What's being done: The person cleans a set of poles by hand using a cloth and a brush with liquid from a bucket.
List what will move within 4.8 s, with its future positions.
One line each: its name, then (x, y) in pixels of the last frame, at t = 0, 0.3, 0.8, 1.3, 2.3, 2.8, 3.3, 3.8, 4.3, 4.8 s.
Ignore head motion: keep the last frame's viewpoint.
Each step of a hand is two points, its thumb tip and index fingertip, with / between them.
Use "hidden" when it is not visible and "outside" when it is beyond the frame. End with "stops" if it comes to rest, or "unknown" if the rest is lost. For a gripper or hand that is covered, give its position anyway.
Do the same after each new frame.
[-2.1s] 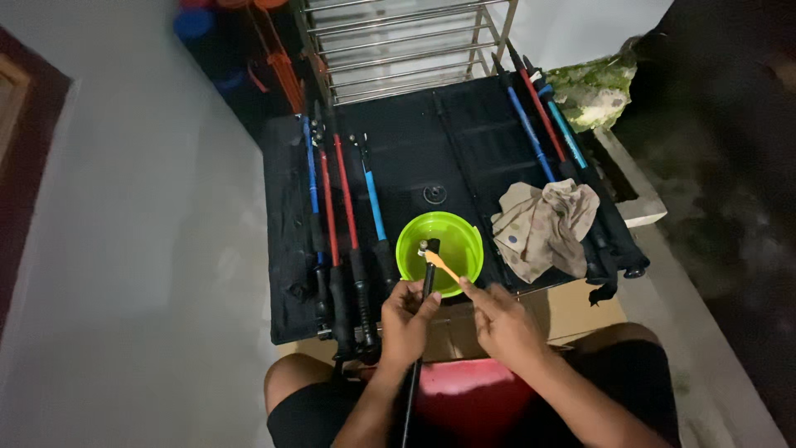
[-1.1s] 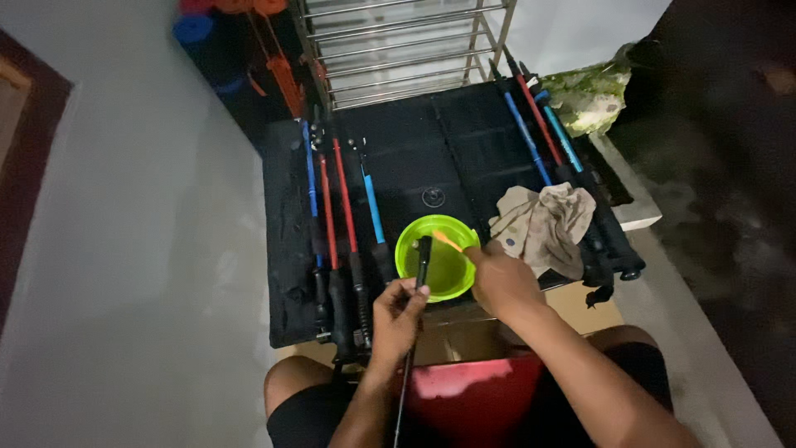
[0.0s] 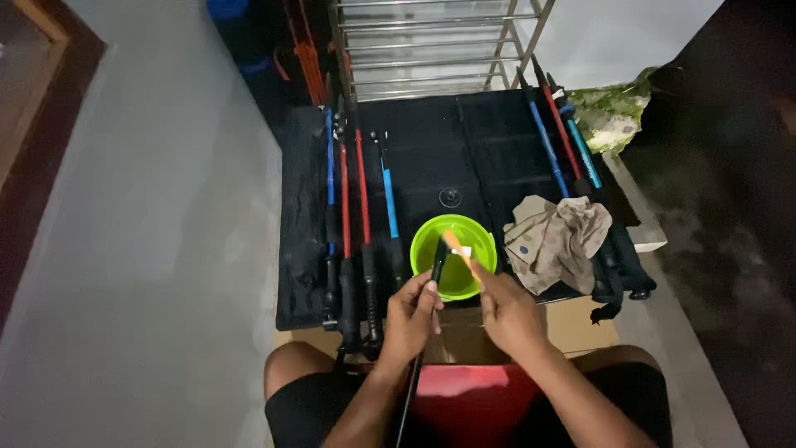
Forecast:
orange toothbrush: (465, 258) (462, 258) (451, 276) (464, 260) (457, 272) (462, 261) (449, 278) (459, 265) stops
right hand: (489, 297)/(475, 265) (481, 296)/(468, 264) (476, 312)/(463, 279) (480, 302)/(467, 271) (481, 314)/(465, 278) (468, 304)/(465, 272) (461, 317)/(456, 285) (468, 309)/(461, 279) (463, 318)/(457, 280) (468, 316)/(460, 280)

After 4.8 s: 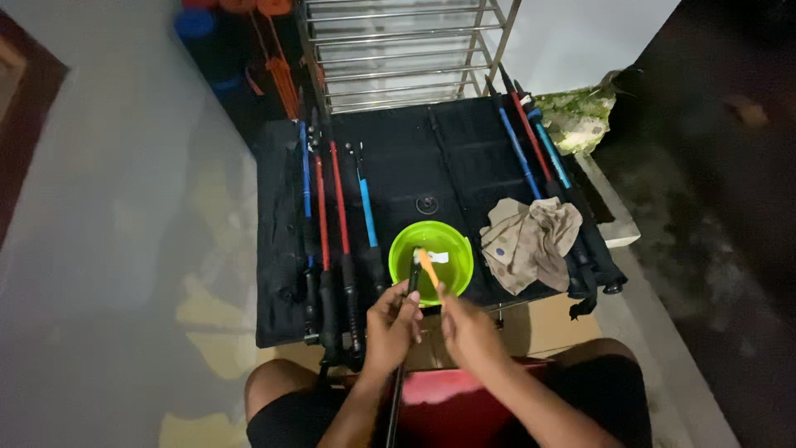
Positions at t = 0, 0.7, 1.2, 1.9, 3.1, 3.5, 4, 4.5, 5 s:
orange toothbrush: (434, 277) (424, 290) (433, 283) (429, 290) (451, 270) (448, 266) (447, 276) (440, 293) (441, 282)
left hand: (415, 297)/(414, 284) (407, 291)/(417, 292) (405, 290)/(417, 300) (406, 298)/(412, 280) (413, 294)/(420, 302) (413, 293)/(423, 294) (418, 296)/(424, 292) stops
right hand: (448, 323)/(438, 287) (451, 328)/(432, 291) (463, 320)/(441, 285) (464, 321)/(440, 288) (489, 283)/(465, 268) (468, 290)/(459, 270) (457, 304)/(452, 281) (450, 318)/(441, 297) (447, 313)/(440, 289)

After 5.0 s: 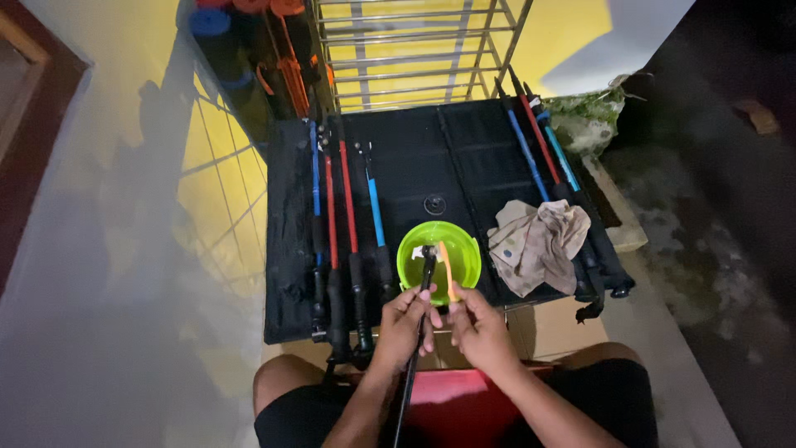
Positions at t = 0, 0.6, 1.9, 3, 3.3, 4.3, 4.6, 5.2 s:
orange toothbrush: (450, 281) (509, 256) (485, 260) stops
black pole section: (413, 350) (411, 348) (414, 345) (425, 347) (435, 359) (477, 433) (465, 427) (473, 434)
beige wiping cloth: (541, 249) (541, 249) (555, 246) (594, 150) (608, 257) (521, 413) (526, 415) (548, 444)
left hand: (426, 293)/(439, 292) (425, 293)/(435, 287) (425, 300)/(427, 308) (434, 308)/(434, 322) (448, 317)/(451, 319) (474, 422)/(479, 446) (465, 424)/(476, 439) (475, 433)/(486, 446)
right hand: (455, 313)/(448, 289) (506, 271)/(504, 269) (549, 247)/(569, 236) (585, 170)/(604, 156) (602, 257)/(606, 244) (515, 341)/(513, 323) (504, 336)/(497, 306) (500, 359)/(500, 320)

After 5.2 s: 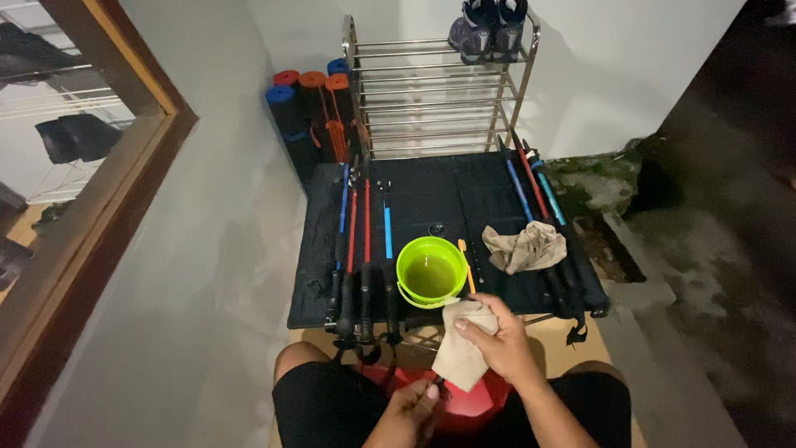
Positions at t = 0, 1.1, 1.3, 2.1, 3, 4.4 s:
beige wiping cloth: (464, 345) (448, 346) (446, 367) (508, 317) (469, 317) (447, 333)
left hand: (439, 385)/(448, 397) (437, 386)/(441, 383) (437, 388)/(443, 364) (433, 377)/(441, 382) (436, 383)/(440, 382) (430, 388)/(433, 381)
right hand: (461, 324)/(467, 299) (457, 320)/(461, 319) (453, 341)/(454, 336) (531, 299)/(524, 294) (475, 294)/(473, 285) (439, 320)/(458, 293)

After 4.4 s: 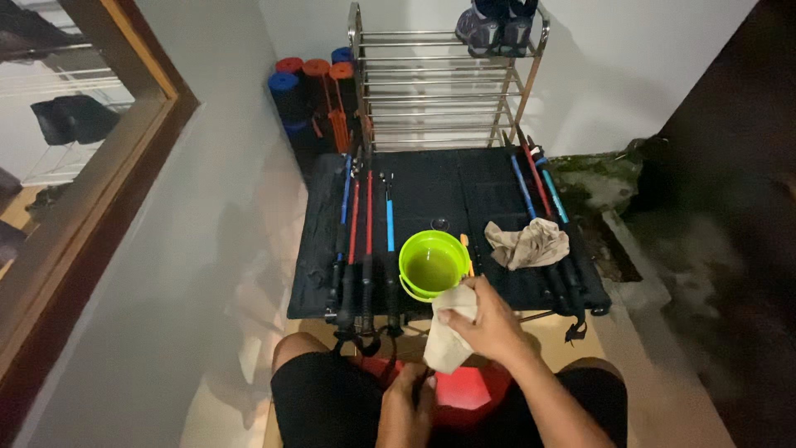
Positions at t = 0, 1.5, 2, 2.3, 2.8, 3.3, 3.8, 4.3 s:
black pole section: (429, 375) (422, 374) (454, 352) (474, 319) (468, 347) (496, 310) (496, 295) (492, 311)
beige wiping cloth: (450, 329) (445, 338) (510, 287) (460, 334) (506, 281) (481, 305) (461, 331) (505, 267)
left hand: (431, 383)/(435, 375) (433, 378)/(433, 358) (417, 410)/(417, 409) (428, 385)/(436, 402) (430, 396)/(440, 434) (445, 386)/(439, 400) (430, 391)/(435, 409) (418, 400)/(427, 424)
right hand: (443, 315)/(462, 288) (438, 335)/(455, 318) (511, 273)/(536, 272) (464, 325)/(482, 313) (506, 257)/(535, 247) (497, 322)/(487, 288) (458, 316)/(456, 321) (503, 251)/(506, 255)

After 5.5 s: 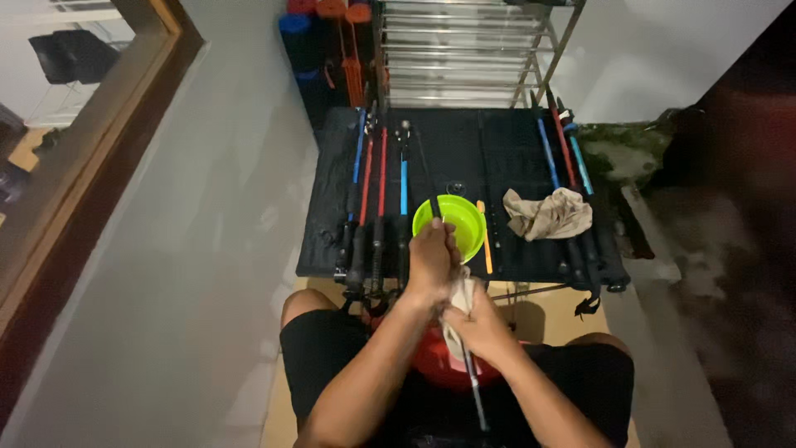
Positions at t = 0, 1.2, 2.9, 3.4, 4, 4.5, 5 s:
black pole section: (451, 276) (395, 254) (526, 203) (515, 240) (534, 226) (601, 218) (681, 242)
beige wiping cloth: (459, 315) (551, 258) (551, 241) stops
light blue and black pole section: (404, 195) (404, 195) (401, 261) (432, 347) (456, 348) (462, 362) (471, 381)
left hand: (431, 222)/(449, 229) (382, 201)/(396, 199) (365, 362)/(358, 334) (406, 368)/(402, 361) (480, 347)/(486, 326) (483, 363)/(478, 364) (491, 381)/(500, 364)
right hand: (450, 311)/(454, 291) (534, 250)/(555, 242) (502, 265)/(501, 268) (472, 292)/(495, 293) (491, 321)/(502, 315) (574, 300)/(554, 302) (608, 287)/(588, 286)

